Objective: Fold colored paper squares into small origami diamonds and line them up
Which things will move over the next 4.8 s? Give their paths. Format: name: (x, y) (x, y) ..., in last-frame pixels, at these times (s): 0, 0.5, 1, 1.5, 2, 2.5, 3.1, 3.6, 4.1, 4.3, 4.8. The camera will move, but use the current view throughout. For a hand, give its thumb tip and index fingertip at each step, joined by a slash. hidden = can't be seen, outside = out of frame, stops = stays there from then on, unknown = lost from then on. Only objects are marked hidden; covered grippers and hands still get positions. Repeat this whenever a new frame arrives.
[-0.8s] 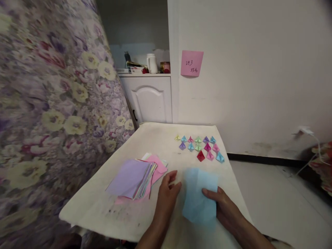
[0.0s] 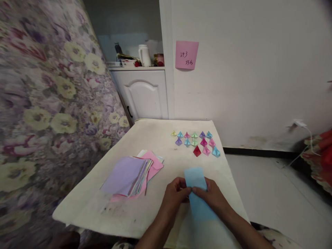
light blue paper square: (200, 194) (195, 187) (193, 186) (191, 181) (186, 180) (187, 179) (191, 181) (187, 183) (185, 180) (187, 181) (187, 186)
left hand: (193, 188)/(189, 186) (189, 183)/(187, 181) (192, 183)/(193, 181) (199, 185)/(201, 184) (192, 180)/(195, 178) (190, 181)/(192, 179) (196, 184)/(196, 181) (193, 186)/(193, 184) (190, 188)/(195, 187) (191, 189)/(197, 188) (196, 190)/(198, 191)
right hand: (192, 188)/(192, 186) (196, 188)/(194, 177) (199, 184)/(197, 172) (200, 182)/(198, 171) (203, 177)/(198, 174) (202, 181)/(201, 175) (207, 182)/(204, 170) (208, 191)/(200, 188) (203, 188)/(202, 188) (202, 185)/(205, 187) (202, 189)/(201, 176)

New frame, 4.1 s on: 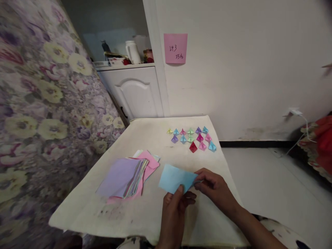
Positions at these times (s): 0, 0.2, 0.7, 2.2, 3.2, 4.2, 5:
light blue paper square: (177, 179) (180, 179) (181, 184) (190, 187) (192, 194) (194, 189) (195, 194)
left hand: (184, 187)/(189, 185) (184, 187)/(191, 186) (189, 188)/(192, 188) (183, 184)/(184, 182) (187, 186)/(187, 186) (191, 188)/(192, 186) (187, 185)/(189, 189)
right hand: (196, 185)/(195, 186) (196, 183)/(199, 185) (196, 187)/(194, 173) (197, 187)/(202, 190) (194, 195)/(194, 195) (198, 190)/(197, 187) (201, 193)/(201, 193)

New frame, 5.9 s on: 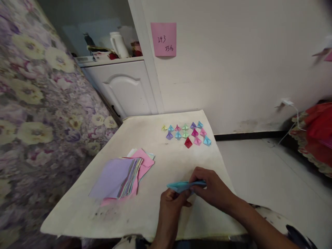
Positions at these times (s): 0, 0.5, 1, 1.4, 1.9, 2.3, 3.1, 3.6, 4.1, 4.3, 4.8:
light blue paper square: (185, 186) (180, 184) (181, 184) (180, 185) (181, 185) (179, 184) (179, 184) (185, 186) (186, 195) stops
left hand: (191, 190)/(191, 187) (185, 187)/(184, 184) (186, 188)/(185, 184) (185, 187)/(184, 184) (185, 188)/(185, 185) (185, 187)/(185, 184) (186, 189)/(185, 184) (191, 194)/(192, 185) (188, 190)/(189, 191) (188, 191)/(188, 193) (180, 196)/(184, 194)
right hand: (195, 188)/(193, 188) (194, 184)/(190, 182) (193, 183)/(192, 185) (193, 183)/(188, 182) (192, 184)/(190, 184) (192, 186)/(188, 187) (193, 186)/(187, 188) (199, 184)/(191, 187) (198, 189)/(188, 195) (197, 189)/(188, 196) (199, 193)/(191, 198)

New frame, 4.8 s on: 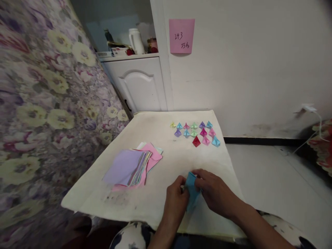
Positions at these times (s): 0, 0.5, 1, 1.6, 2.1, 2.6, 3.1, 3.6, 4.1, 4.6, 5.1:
light blue paper square: (192, 190) (191, 188) (190, 181) (193, 181) (196, 179) (195, 178) (191, 176) stops
left hand: (187, 191)/(192, 189) (186, 191)/(190, 187) (186, 178)/(187, 183) (191, 182)/(189, 184) (196, 187)/(193, 182) (199, 188)/(199, 182) (195, 184)/(193, 178) (194, 184)/(193, 181) (193, 184)/(192, 184) (195, 183)/(193, 179) (195, 183)/(194, 179)
right hand: (207, 190)/(198, 193) (210, 193)/(198, 195) (197, 190)/(192, 187) (198, 183)/(196, 159) (197, 178)/(196, 164) (196, 179)/(196, 166) (200, 180)/(197, 166) (201, 179)/(198, 171) (201, 179)/(198, 173) (199, 180)/(197, 175) (197, 181)/(194, 179)

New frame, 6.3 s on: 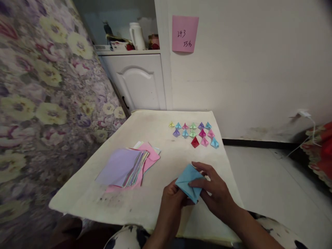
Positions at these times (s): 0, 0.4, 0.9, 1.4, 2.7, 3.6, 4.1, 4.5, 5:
light blue paper square: (190, 183) (190, 179) (188, 178) (191, 180) (200, 189) (195, 188) (191, 187) (190, 189) (191, 186)
left hand: (192, 184)/(195, 184) (178, 178)/(189, 179) (190, 183)/(192, 177) (192, 187)/(192, 182) (199, 194)/(198, 193) (193, 189)/(188, 187) (192, 188)/(186, 187) (189, 183)/(187, 186) (195, 189)/(193, 187)
right hand: (203, 186)/(191, 186) (204, 187)/(189, 183) (202, 191)/(191, 187) (197, 183)/(196, 169) (201, 179)/(196, 173) (199, 177)/(194, 172) (191, 189)/(192, 188) (195, 185)/(193, 186) (196, 186)/(197, 186)

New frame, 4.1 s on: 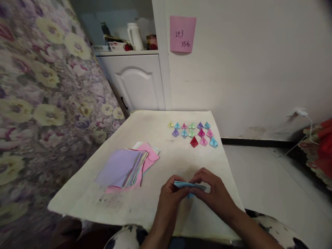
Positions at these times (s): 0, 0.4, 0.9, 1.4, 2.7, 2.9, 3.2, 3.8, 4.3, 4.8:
light blue paper square: (190, 186) (189, 188) (190, 185) (183, 183) (184, 183) (184, 184) (184, 183) (190, 181) (187, 187) (186, 186)
left hand: (191, 187)/(185, 186) (188, 183)/(186, 186) (194, 188)/(192, 187) (192, 186)/(189, 186) (190, 185)/(187, 184) (189, 185)/(187, 185) (191, 186)/(189, 186) (184, 191)/(193, 176) (187, 184)/(189, 181) (180, 188)/(187, 182)
right hand: (190, 189)/(192, 187) (194, 185)/(192, 186) (195, 185)/(196, 186) (198, 183)/(190, 182) (195, 185)/(189, 185) (194, 187)/(191, 187) (193, 187)/(189, 187) (197, 186)/(191, 187) (194, 194)/(189, 197) (194, 191)/(191, 193)

